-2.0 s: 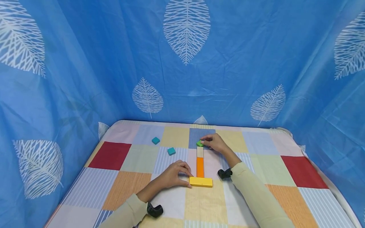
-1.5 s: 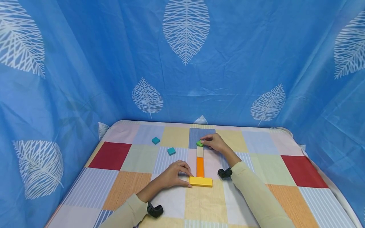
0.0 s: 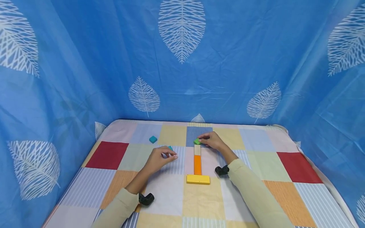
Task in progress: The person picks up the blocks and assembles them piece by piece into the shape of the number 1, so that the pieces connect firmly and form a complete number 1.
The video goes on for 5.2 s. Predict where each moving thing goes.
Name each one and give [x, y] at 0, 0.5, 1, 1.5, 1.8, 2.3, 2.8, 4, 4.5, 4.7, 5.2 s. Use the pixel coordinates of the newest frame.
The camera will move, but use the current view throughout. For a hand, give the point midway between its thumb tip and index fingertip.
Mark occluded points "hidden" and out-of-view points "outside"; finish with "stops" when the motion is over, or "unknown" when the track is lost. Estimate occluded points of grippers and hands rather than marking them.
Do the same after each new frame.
teal square block: [170, 149] [170, 149] [170, 149] [168, 150] [168, 150] [169, 150] [173, 149] [186, 144] [189, 143] stops
left hand: [178, 157] [169, 151] [167, 151] [169, 152] [168, 152] [169, 151] [173, 150] [186, 145] [189, 144] stops

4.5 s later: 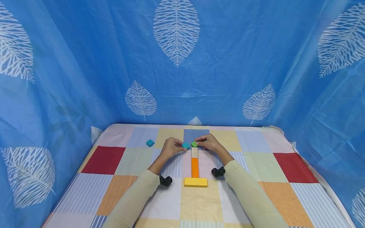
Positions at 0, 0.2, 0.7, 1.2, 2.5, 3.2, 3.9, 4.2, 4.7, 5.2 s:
left hand: [186, 147] [187, 147] [188, 147] [188, 147] [189, 148] [189, 148] [189, 147] [189, 147] [183, 146] [177, 145]

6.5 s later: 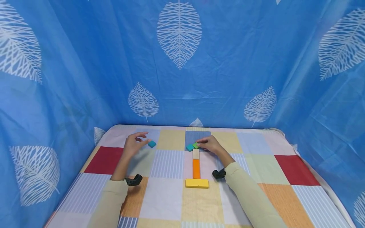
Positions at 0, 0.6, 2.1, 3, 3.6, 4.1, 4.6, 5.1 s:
teal square block: [152, 144] [152, 144] [152, 144] [151, 139] [158, 137] [164, 138] [169, 140] [172, 143]
left hand: [149, 136] [146, 140] [151, 146] [150, 141] [156, 138] [164, 140] [168, 142] [172, 144]

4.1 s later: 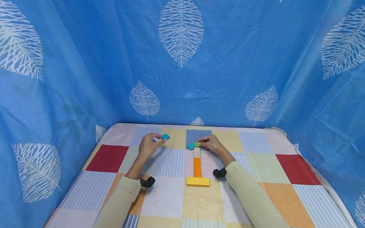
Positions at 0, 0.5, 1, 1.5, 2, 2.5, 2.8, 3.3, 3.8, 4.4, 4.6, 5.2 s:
teal square block: [165, 137] [170, 139] [174, 142] [177, 144] [181, 149] [184, 150] [186, 150] stops
left hand: [165, 139] [170, 141] [173, 143] [176, 146] [181, 151] [184, 152] [186, 153] stops

